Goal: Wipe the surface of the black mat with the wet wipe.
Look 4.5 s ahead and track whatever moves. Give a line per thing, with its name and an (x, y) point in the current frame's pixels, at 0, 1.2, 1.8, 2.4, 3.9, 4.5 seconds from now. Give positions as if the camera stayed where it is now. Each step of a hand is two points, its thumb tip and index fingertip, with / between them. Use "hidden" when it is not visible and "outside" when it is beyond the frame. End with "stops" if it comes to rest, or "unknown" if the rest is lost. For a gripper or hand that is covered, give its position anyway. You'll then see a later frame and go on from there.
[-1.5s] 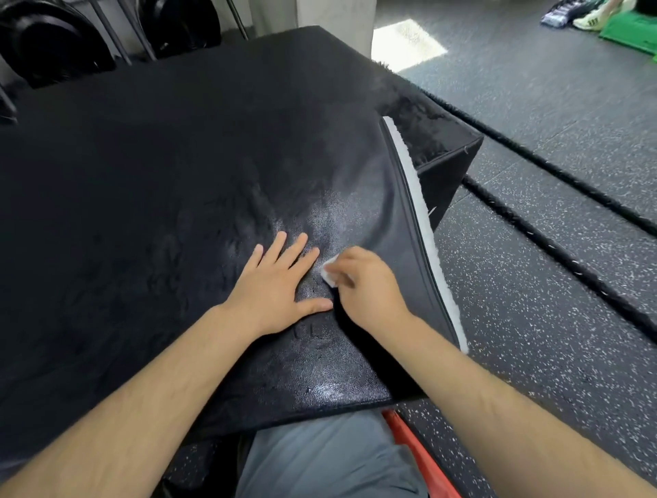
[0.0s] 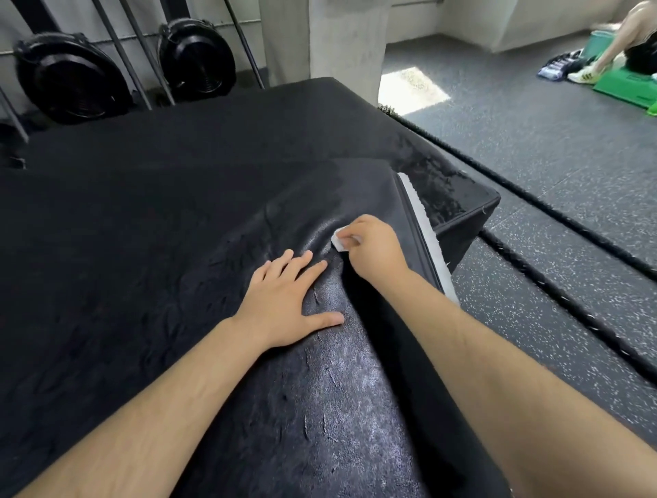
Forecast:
white wet wipe: (338, 240) (329, 196) (324, 187) (334, 165) (283, 226) (303, 208)
left hand: (344, 315)/(325, 256) (321, 241)/(310, 198) (323, 210)/(313, 178) (319, 160)/(320, 158) (273, 211)/(279, 196) (282, 235)/(277, 210)
right hand: (354, 246)/(342, 246) (340, 207)/(335, 206) (343, 192)/(334, 197) (338, 163)/(334, 164) (292, 221)/(282, 230) (321, 213)/(315, 219)

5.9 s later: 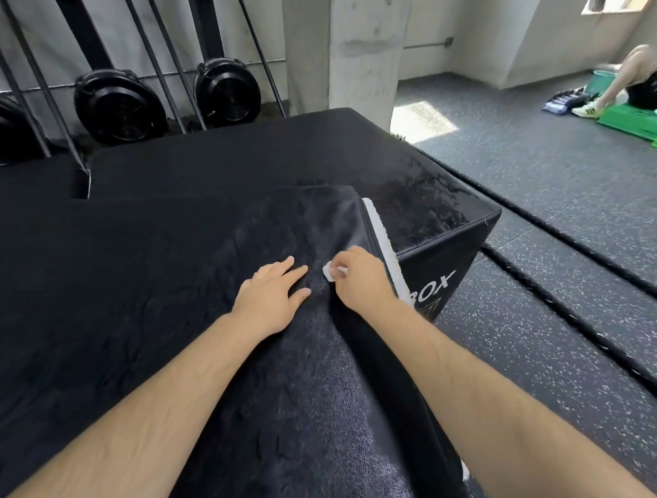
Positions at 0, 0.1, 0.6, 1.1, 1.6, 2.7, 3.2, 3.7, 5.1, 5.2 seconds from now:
white wet wipe: (328, 271) (316, 300) (345, 291) (340, 364) (346, 373) (362, 411) (361, 424) (360, 436) outside outside
left hand: (307, 286)/(303, 263) (307, 288)/(303, 263) (312, 309)/(310, 280) (315, 362)/(319, 327) (313, 367)/(319, 332) (337, 434)/(335, 378) (335, 446)/(337, 378) (334, 446)/(336, 378) outside/(368, 418) outside/(366, 421)
right hand: (339, 271)/(332, 274) (325, 300)/(319, 304) (359, 292)/(352, 298) (353, 370)/(347, 378) (361, 371)/(354, 380) (375, 414)/(366, 419) (371, 426)/(362, 430) (366, 436)/(357, 437) outside outside

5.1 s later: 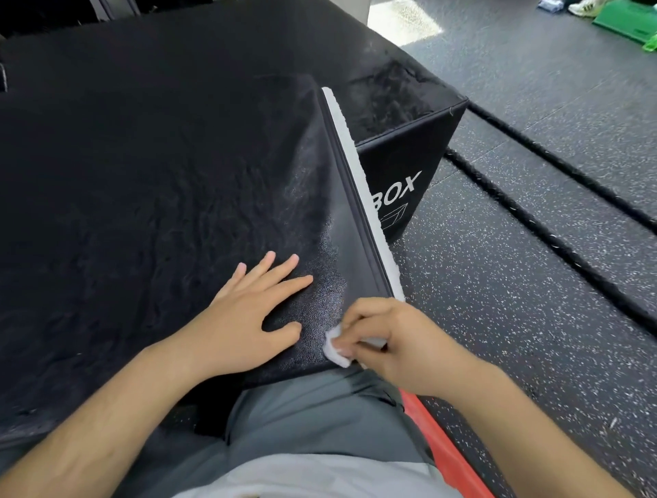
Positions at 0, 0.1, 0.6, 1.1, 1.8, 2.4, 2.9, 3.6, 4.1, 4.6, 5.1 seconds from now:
white wet wipe: (336, 348) (372, 347) (353, 327) (365, 280) (335, 259) (320, 252) (342, 238) (341, 215) (317, 204) (331, 218) (322, 210)
left hand: (299, 325)/(316, 273) (299, 325)/(314, 275) (312, 323)/(320, 275) (324, 307)/(326, 266) (327, 291)/(321, 255) (313, 291)/(307, 250) (331, 285)/(333, 245) (335, 277)/(337, 241) (326, 261)/(330, 234) (307, 240)/(311, 210) (311, 221)/(311, 209)
right hand: (341, 351)/(343, 358) (376, 345)/(376, 351) (358, 330)/(354, 336) (376, 281)/(368, 286) (345, 262)/(336, 264) (332, 252)/(325, 253) (357, 242)/(350, 245) (356, 220)/(349, 223) (339, 212)/(327, 215) (345, 220)/(338, 225) (337, 217)/(329, 223)

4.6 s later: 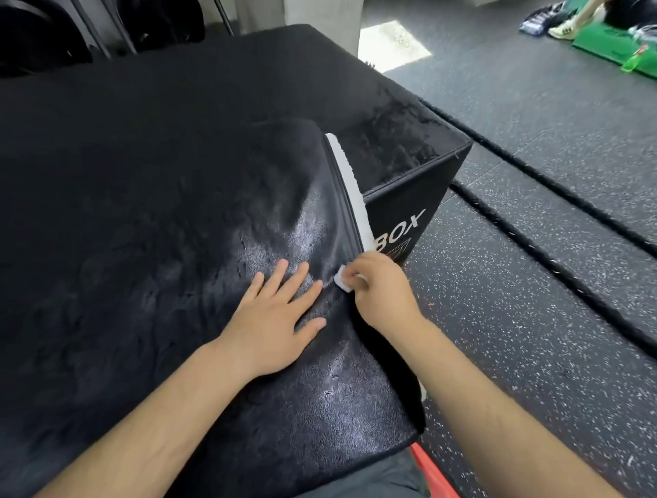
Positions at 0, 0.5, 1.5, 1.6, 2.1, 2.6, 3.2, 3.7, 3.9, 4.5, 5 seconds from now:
white wet wipe: (343, 278) (333, 271) (337, 216) (332, 230) (320, 219) (321, 200) (303, 192) (318, 178) (315, 162) (309, 163) (308, 153)
left hand: (323, 319)/(322, 273) (327, 297)/(322, 271) (329, 281)/(320, 240) (329, 286)/(322, 244) (310, 267)/(306, 209) (310, 267)/(307, 211) (311, 241)/(295, 189) (313, 239)/(300, 189) (312, 241)/(299, 189) (305, 206)/(292, 168) (297, 186)/(284, 150)
right hand: (358, 280)/(351, 287) (349, 277)/(341, 286) (348, 220)/(342, 221) (343, 235)/(336, 236) (335, 226)/(326, 230) (338, 204)/(328, 209) (315, 191)/(311, 203) (334, 178)/(321, 184) (332, 166)/(320, 167) (320, 159)/(314, 165) (317, 152)/(310, 156)

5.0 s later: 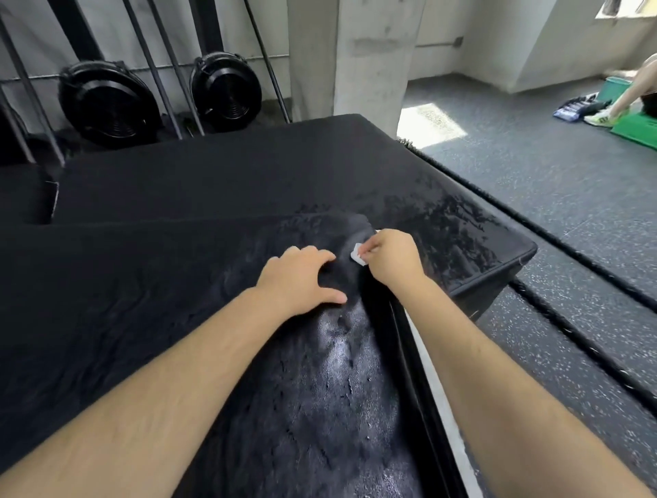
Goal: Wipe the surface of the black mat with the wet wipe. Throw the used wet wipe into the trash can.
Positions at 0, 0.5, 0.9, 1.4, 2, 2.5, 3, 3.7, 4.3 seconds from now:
white wet wipe: (358, 254) (350, 246) (337, 230) (299, 224) (348, 211) (360, 247) (300, 267) hidden hidden
left hand: (348, 298)/(335, 253) (345, 299)/(339, 250) (338, 300)/(315, 234) (338, 297)/(306, 244) (339, 302)/(346, 235) (336, 299)/(341, 242) (301, 286)/(297, 242) unknown
right hand: (369, 254)/(361, 257) (363, 246)/(354, 248) (351, 232)/(342, 234) (311, 226)/(303, 233) (353, 207)/(351, 215) (367, 244)/(367, 250) (299, 261)/(296, 254) unknown

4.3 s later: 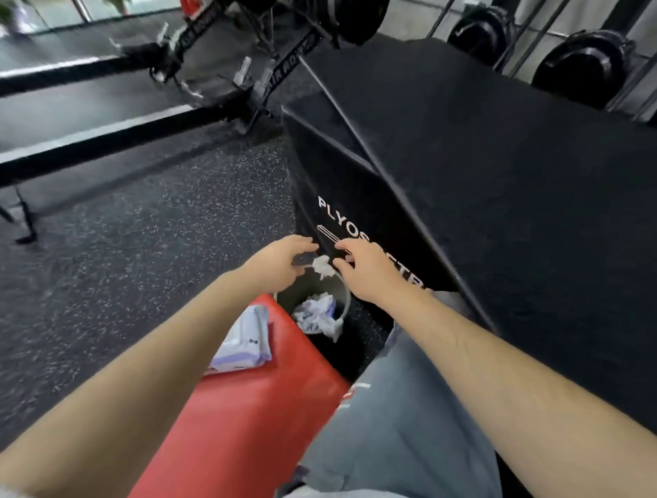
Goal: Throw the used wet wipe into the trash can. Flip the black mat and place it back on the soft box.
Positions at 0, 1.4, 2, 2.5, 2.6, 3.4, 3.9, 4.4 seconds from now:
black mat with white edge strip: (534, 205) (534, 205) (537, 252) (600, 202) (652, 173) outside (653, 170) (621, 220)
left hand: (300, 271)/(316, 251) outside outside outside outside outside outside outside
right hand: (335, 258)/(335, 247) outside outside outside outside outside outside outside

